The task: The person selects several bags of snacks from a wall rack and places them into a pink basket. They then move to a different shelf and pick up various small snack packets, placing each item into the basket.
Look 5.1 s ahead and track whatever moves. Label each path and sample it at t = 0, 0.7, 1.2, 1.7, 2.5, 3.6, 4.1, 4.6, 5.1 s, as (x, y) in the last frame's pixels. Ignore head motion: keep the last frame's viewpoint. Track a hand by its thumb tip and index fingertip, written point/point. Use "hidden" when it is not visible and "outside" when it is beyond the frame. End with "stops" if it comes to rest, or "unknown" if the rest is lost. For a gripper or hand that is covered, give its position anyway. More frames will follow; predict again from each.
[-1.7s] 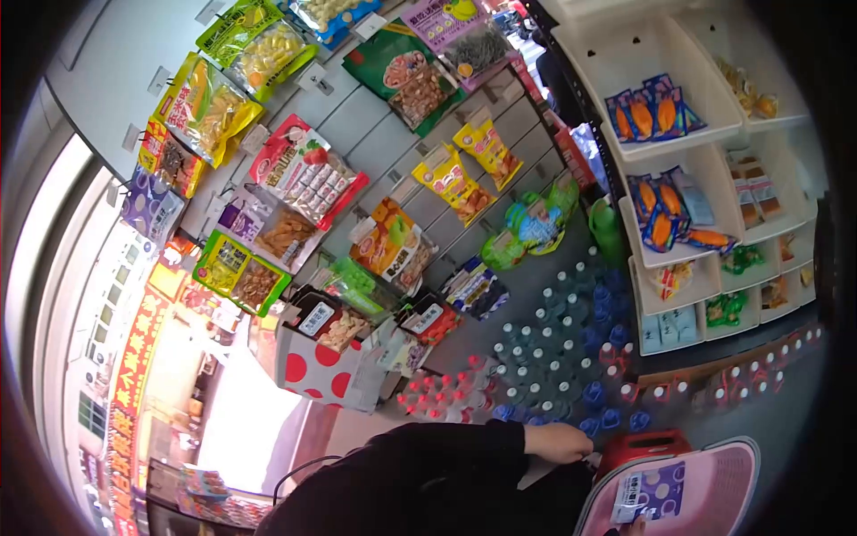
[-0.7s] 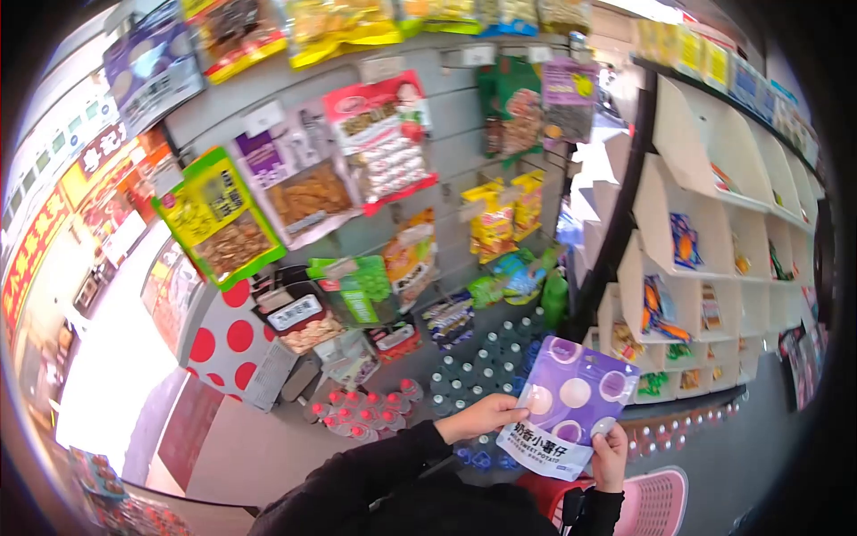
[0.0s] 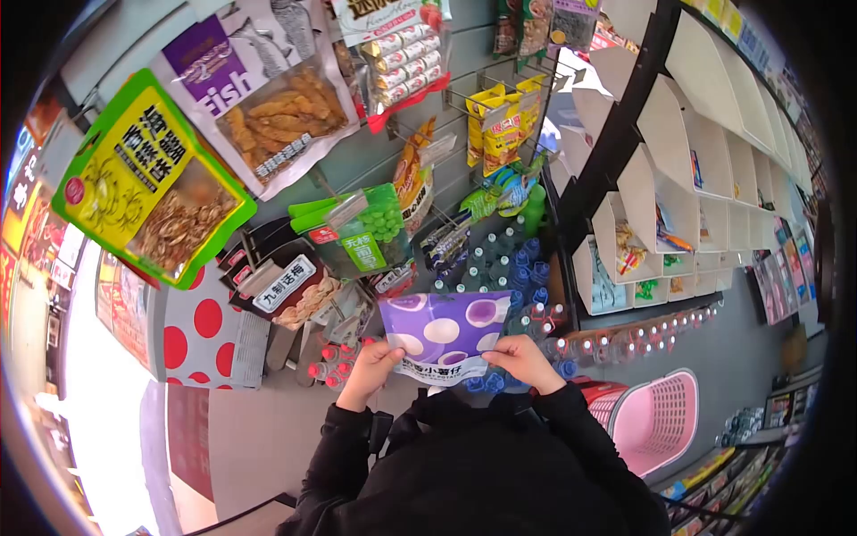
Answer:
purple sweet potato snack bag: (443, 336) (507, 308) (537, 310) (567, 309) hidden hidden hidden hidden hidden
left hand: (400, 351)/(407, 349) (462, 323)/(472, 320) (495, 330)/(497, 324) (536, 331)/(525, 341) unknown
right hand: (485, 357)/(491, 362) (548, 319)/(542, 315) (569, 324)/(566, 320) (590, 329)/(593, 332) unknown

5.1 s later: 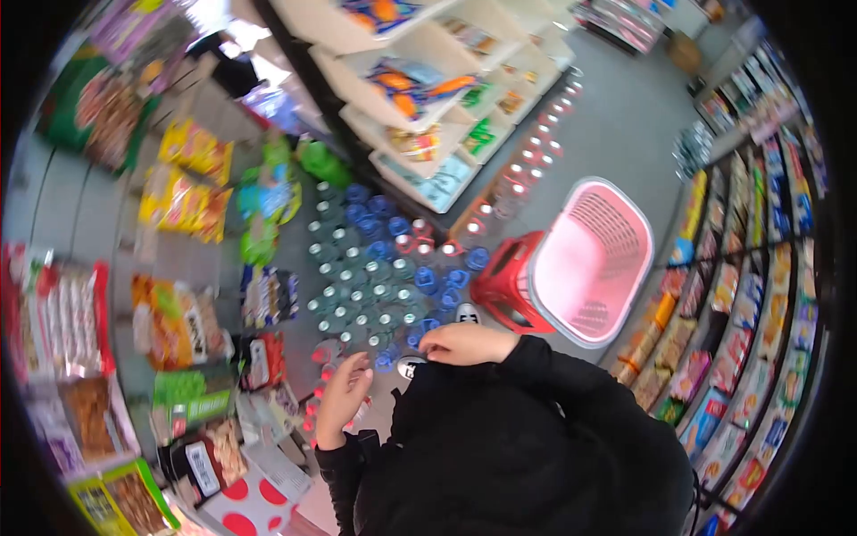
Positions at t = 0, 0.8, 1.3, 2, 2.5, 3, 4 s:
left hand: (371, 375)/(364, 356) (460, 374)/(458, 363) (521, 407)/(517, 399) (676, 361)/(668, 354) (690, 245)/(683, 246) (689, 173)/(681, 174) (646, 121)/(633, 125)
right hand: (433, 357)/(427, 352) (529, 378)/(526, 370) (583, 424)/(582, 412) (695, 370)/(692, 363) (729, 253)/(723, 248) (720, 163)/(713, 160) (659, 94)/(650, 95)

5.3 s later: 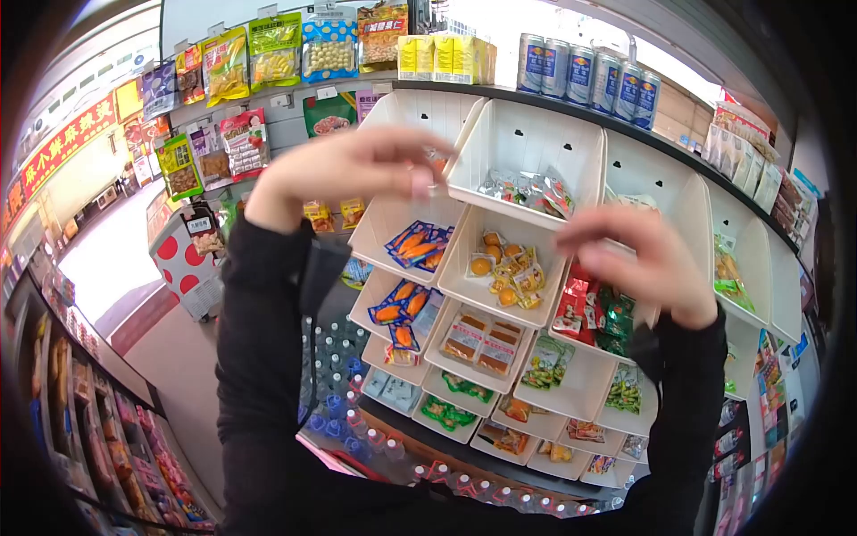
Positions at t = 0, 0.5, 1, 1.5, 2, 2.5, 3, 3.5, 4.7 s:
red and white duck snack packet: hidden (384, 164) (382, 164) (397, 119) (363, 131) (353, 135) (315, 434) (343, 507) hidden
green and white snack packet: hidden (425, 176) (425, 176) (425, 176) (425, 176) (425, 176) hidden hidden (409, 165)
left hand: (427, 182)/(455, 158) (371, 147)/(382, 142) (372, 143)/(378, 137) (370, 108)/(395, 131) (340, 100)/(400, 105) (337, 121)/(348, 109) (309, 435)/(302, 425) (334, 505)/(331, 499) (388, 166)/(401, 162)
right hand: (585, 259)/(566, 238) (409, 165)/(399, 153) (395, 151)/(397, 146) (419, 93)/(422, 95) (383, 133)/(378, 133) (392, 134)/(390, 106) (344, 446)/(348, 448) (365, 469)/(360, 464) (419, 187)/(425, 169)

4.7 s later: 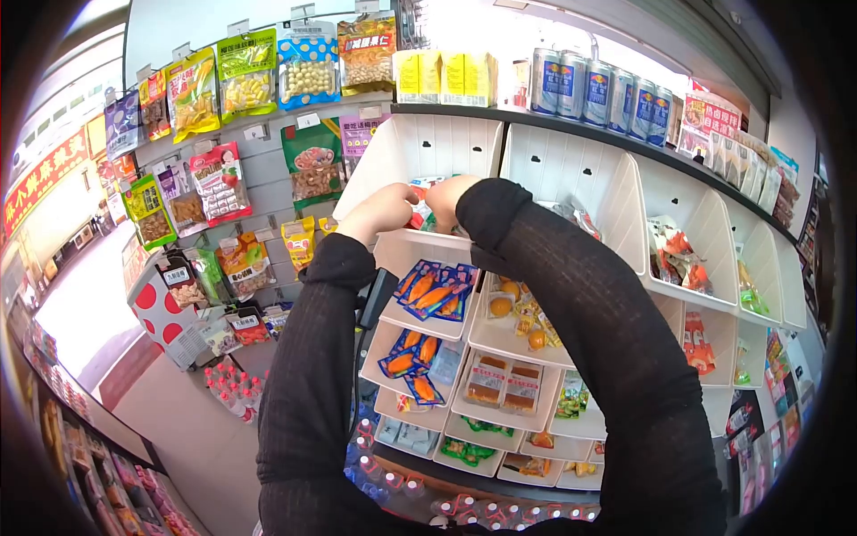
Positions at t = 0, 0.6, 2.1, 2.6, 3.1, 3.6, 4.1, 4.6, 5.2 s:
green and white snack packet: (426, 208) (438, 216) outside hidden hidden hidden hidden hidden hidden
white and silver snack packet with red print: hidden hidden hidden hidden (557, 231) (558, 212) outside outside hidden
left hand: (404, 211)/(415, 204) (437, 211)/(431, 213) outside (573, 246)/(575, 229) (565, 234)/(560, 219) (591, 222)/(589, 216) outside/(386, 533) outside (655, 342)/(659, 324)
right hand: (444, 235)/(446, 212) (455, 213)/(450, 209) (455, 514)/(443, 506) (612, 236)/(606, 223) (590, 248)/(589, 230) (607, 314)/(606, 298) outside/(409, 534) outside (705, 262)/(705, 244)

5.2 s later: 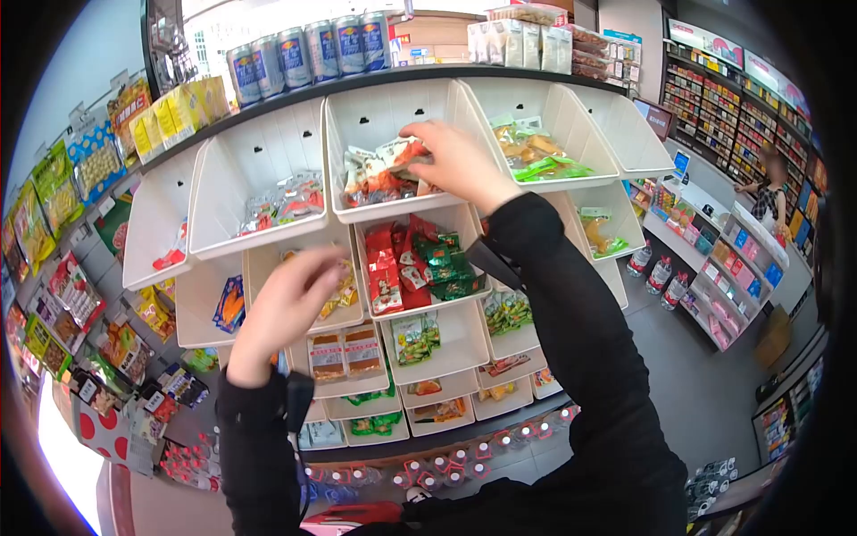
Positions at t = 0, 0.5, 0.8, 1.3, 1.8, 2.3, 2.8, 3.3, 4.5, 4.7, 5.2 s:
white and orange snack packet: (399, 158) (382, 189) (294, 402) outside hidden hidden hidden hidden hidden hidden hidden
green-edged clear chicken foot packet: hidden hidden hidden hidden hidden (560, 157) (560, 157) (575, 140) hidden hidden hidden
left hand: (333, 281)/(340, 258) (325, 216)/(376, 207) (328, 437)/(310, 413) outside unknown
right hand: (413, 160)/(407, 142) (423, 270)/(410, 254) (368, 459)/(357, 451) outside unknown

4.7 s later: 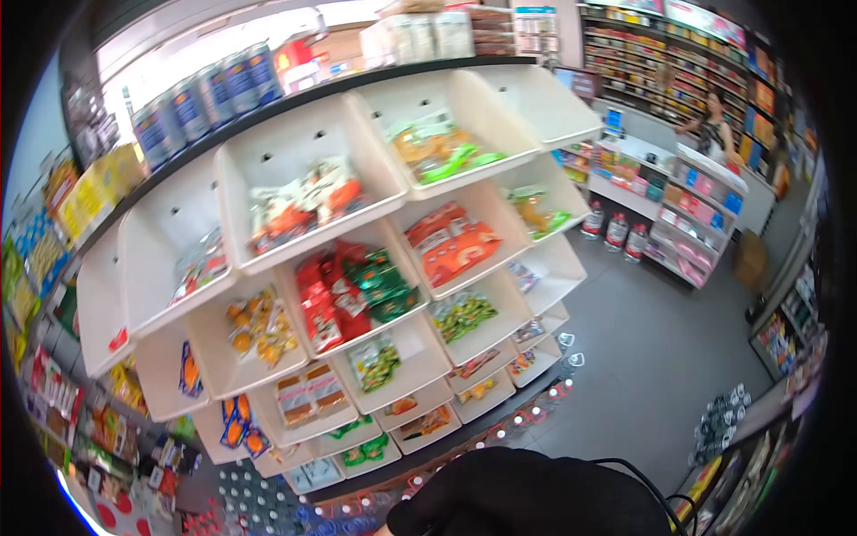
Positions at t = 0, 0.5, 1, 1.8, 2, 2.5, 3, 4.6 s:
green-edged clear packet of yellow snack: hidden (547, 210) (547, 210) (547, 210) (553, 202) (547, 199) (550, 184) hidden

